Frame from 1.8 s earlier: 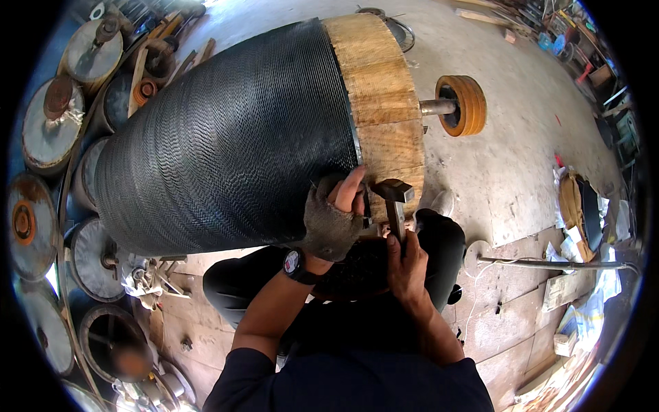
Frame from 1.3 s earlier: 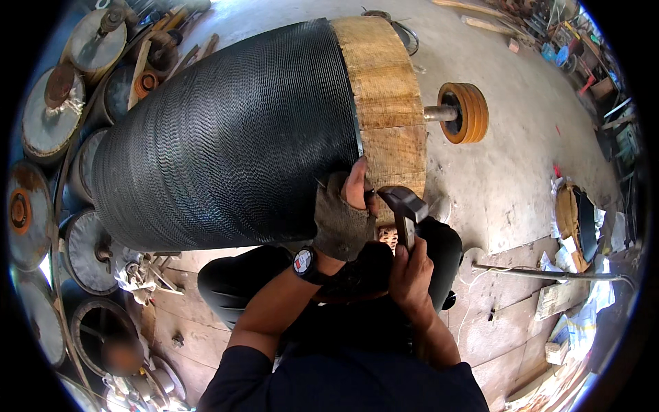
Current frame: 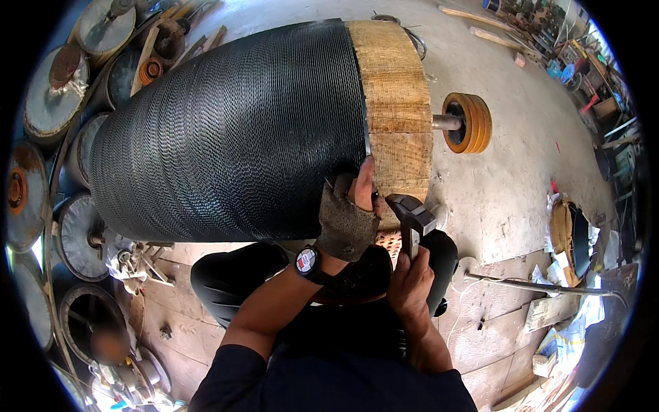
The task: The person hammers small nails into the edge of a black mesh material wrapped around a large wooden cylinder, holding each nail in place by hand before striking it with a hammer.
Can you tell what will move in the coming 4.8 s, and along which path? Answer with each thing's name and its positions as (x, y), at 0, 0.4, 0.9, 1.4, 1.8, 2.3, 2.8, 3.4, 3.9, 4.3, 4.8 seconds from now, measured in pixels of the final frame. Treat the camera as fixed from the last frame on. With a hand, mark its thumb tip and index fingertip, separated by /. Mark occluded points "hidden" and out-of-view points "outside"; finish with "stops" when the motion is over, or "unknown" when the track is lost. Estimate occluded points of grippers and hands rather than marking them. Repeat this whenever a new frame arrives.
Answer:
steel hammer with wooden handle: (411, 225) (403, 212) (453, 247) (429, 216) (409, 199) (421, 192) (414, 208) (430, 214) (417, 214) (435, 224) (414, 225)
left hand: (370, 197)/(364, 156) (369, 204)/(349, 175) (374, 203)/(357, 174) (372, 198)/(357, 167) (372, 195)/(359, 163) (373, 197)/(363, 164) (369, 195)/(361, 166) (369, 194)/(362, 168) (370, 191)/(362, 165) (373, 197)/(361, 167) (332, 269)/(335, 258)
right hand: (397, 250)/(406, 243) (400, 247)/(404, 241) (413, 257)/(410, 259) (409, 247)/(409, 252) (411, 239)/(410, 241) (414, 221)/(399, 240) (406, 239)/(409, 240) (410, 243)/(414, 243) (405, 241)/(409, 240) (407, 242)/(411, 240) (402, 254)/(400, 264)

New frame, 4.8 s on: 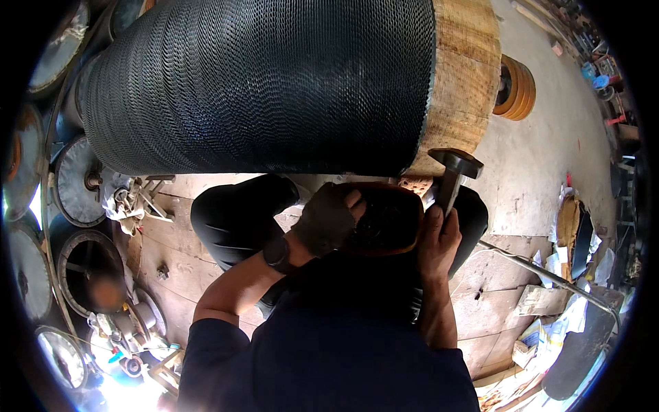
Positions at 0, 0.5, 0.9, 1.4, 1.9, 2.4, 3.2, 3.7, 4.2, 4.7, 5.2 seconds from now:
steel hammer with wooden handle: (452, 177) (391, 179) (385, 187) (388, 183) (452, 174) (446, 173) (494, 170) (492, 165) (552, 278) (490, 174) (535, 213)
small steel nail punch: hidden hidden hidden hidden (396, 116) (429, 74) (446, 99) (449, 112) (452, 110) (451, 115) (425, 160)
left hand: (355, 211)/(359, 200) (367, 223)/(369, 208) (364, 218)/(369, 207) (371, 222)/(374, 203) (413, 123)/(418, 118) (430, 79)/(437, 72) (428, 94)/(450, 86) (427, 106)/(449, 95) (426, 107)/(447, 97) (426, 111)/(445, 102) (413, 151)/(426, 140)
right hand: (436, 207)/(430, 217) (379, 222)/(389, 213) (379, 221)/(393, 221) (383, 216)/(394, 213) (426, 203)/(435, 204) (426, 205)/(436, 207) (485, 202)/(478, 191) (484, 209)/(482, 203) (500, 228)/(491, 218) (473, 210)/(467, 209) (507, 230)/(488, 220)

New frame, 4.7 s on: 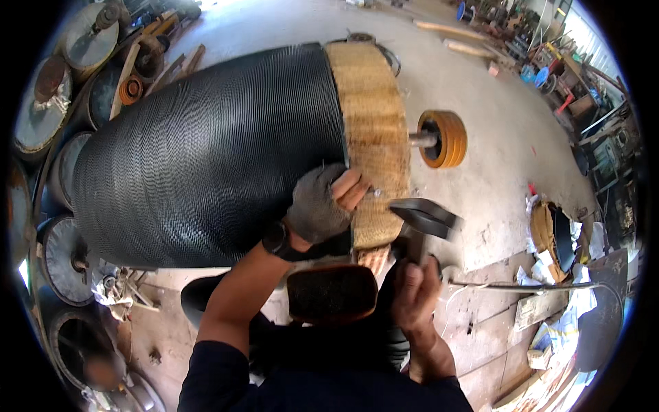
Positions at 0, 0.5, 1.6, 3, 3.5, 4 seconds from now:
steel hammer with wooden handle: (421, 230) (473, 247) (374, 238) (380, 205) (398, 222) (412, 224)
small steel nail punch: (374, 193) (358, 237) hidden hidden hidden hidden
left hand: (352, 195)/(366, 184) (347, 232)/(354, 221) (327, 311)/(337, 297) (351, 187)/(346, 174) (360, 203)/(329, 164) (351, 222)/(322, 193)
right hand: (412, 265)/(408, 265) (447, 272)/(431, 268) (369, 269)/(370, 273) (378, 240)/(387, 230) (384, 243)/(394, 238) (390, 245)/(395, 233)

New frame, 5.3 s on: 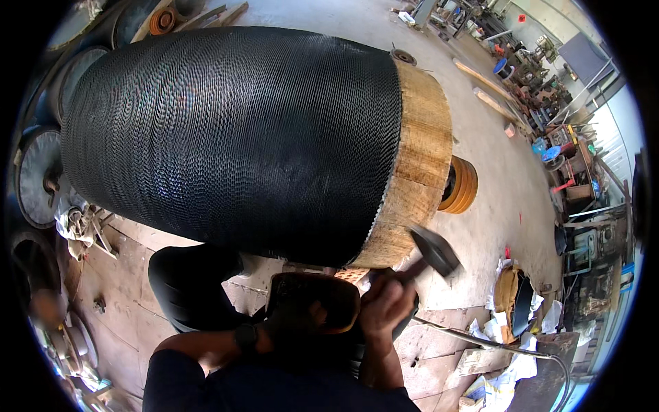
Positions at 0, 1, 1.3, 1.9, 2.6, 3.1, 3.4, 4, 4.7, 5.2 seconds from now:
steel hammer with wooden handle: (426, 260) (411, 250) (403, 237) (384, 253) (381, 253) (382, 254) (385, 247) (418, 280) (441, 306) (389, 249)
left hand: (322, 322)/(317, 316) (306, 194)/(326, 178) (305, 184)/(323, 165) (333, 208)/(352, 197) (363, 238)/(381, 208) (367, 239)/(381, 200) (365, 236)/(377, 191) (329, 311)/(331, 300) (328, 317)/(324, 311) (328, 312)/(325, 305)
right hand: (398, 280)/(385, 281) (389, 274)/(391, 275) (384, 266)/(391, 270) (369, 283)/(373, 283) (370, 285)/(373, 282) (372, 286)/(381, 280) (376, 281)/(383, 279) (388, 293)/(389, 293) (396, 299)/(394, 303) (378, 277)/(380, 284)

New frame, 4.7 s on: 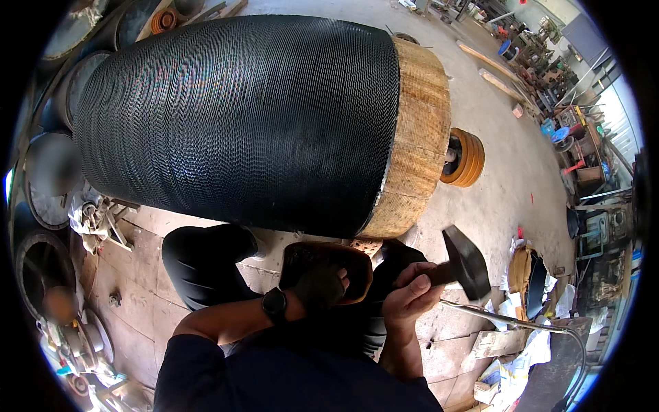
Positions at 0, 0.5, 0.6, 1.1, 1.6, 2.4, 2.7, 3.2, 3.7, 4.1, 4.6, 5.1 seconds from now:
steel hammer with wooden handle: (455, 268) (400, 215) (400, 228) (431, 255) (402, 218) (391, 224) (388, 226) (393, 223) (411, 236) (396, 215) (410, 226) (454, 283)
left hand: (343, 289)/(339, 284) (342, 284)/(339, 277) (345, 282)/(344, 273) (327, 155)/(343, 138) (327, 154)/(341, 141) (330, 130)/(342, 120) (363, 206)/(375, 189) (372, 196)/(386, 168) (368, 216)/(377, 178) (342, 288)/(345, 276) (349, 286)/(348, 280) (350, 263)/(350, 252)
right hand: (409, 261)/(408, 267) (391, 243)/(393, 251) (393, 255)/(393, 261) (407, 270)/(402, 269) (384, 246)/(392, 248) (380, 251)/(386, 253) (378, 254)/(382, 258) (384, 251)/(387, 251) (389, 257)/(397, 252) (386, 245)/(390, 246) (393, 253)/(388, 259) (415, 273)/(403, 269)

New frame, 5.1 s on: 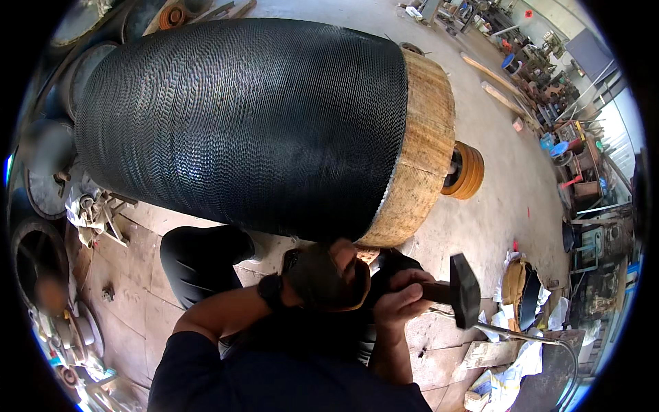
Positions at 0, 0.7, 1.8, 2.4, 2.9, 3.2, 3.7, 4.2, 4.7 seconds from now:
steel hammer with wooden handle: (453, 293) (432, 262) (392, 231) (393, 230) (395, 230) (397, 231) (436, 268) (398, 229) (420, 254)
left hand: (351, 270)/(352, 259) (334, 172)/(350, 160) (365, 212)/(380, 194) (376, 211)/(393, 180) (373, 215)/(381, 170) (354, 270)/(359, 248) (326, 288)/(324, 280) (331, 275)/(330, 266) (340, 162)/(364, 146)
right hand: (416, 281)/(403, 278) (400, 267)/(399, 270) (382, 259)/(383, 263) (381, 260)/(386, 258) (385, 260)/(394, 254) (385, 261)/(391, 260) (409, 278)/(397, 276) (384, 256)/(385, 258) (400, 271)/(393, 270)

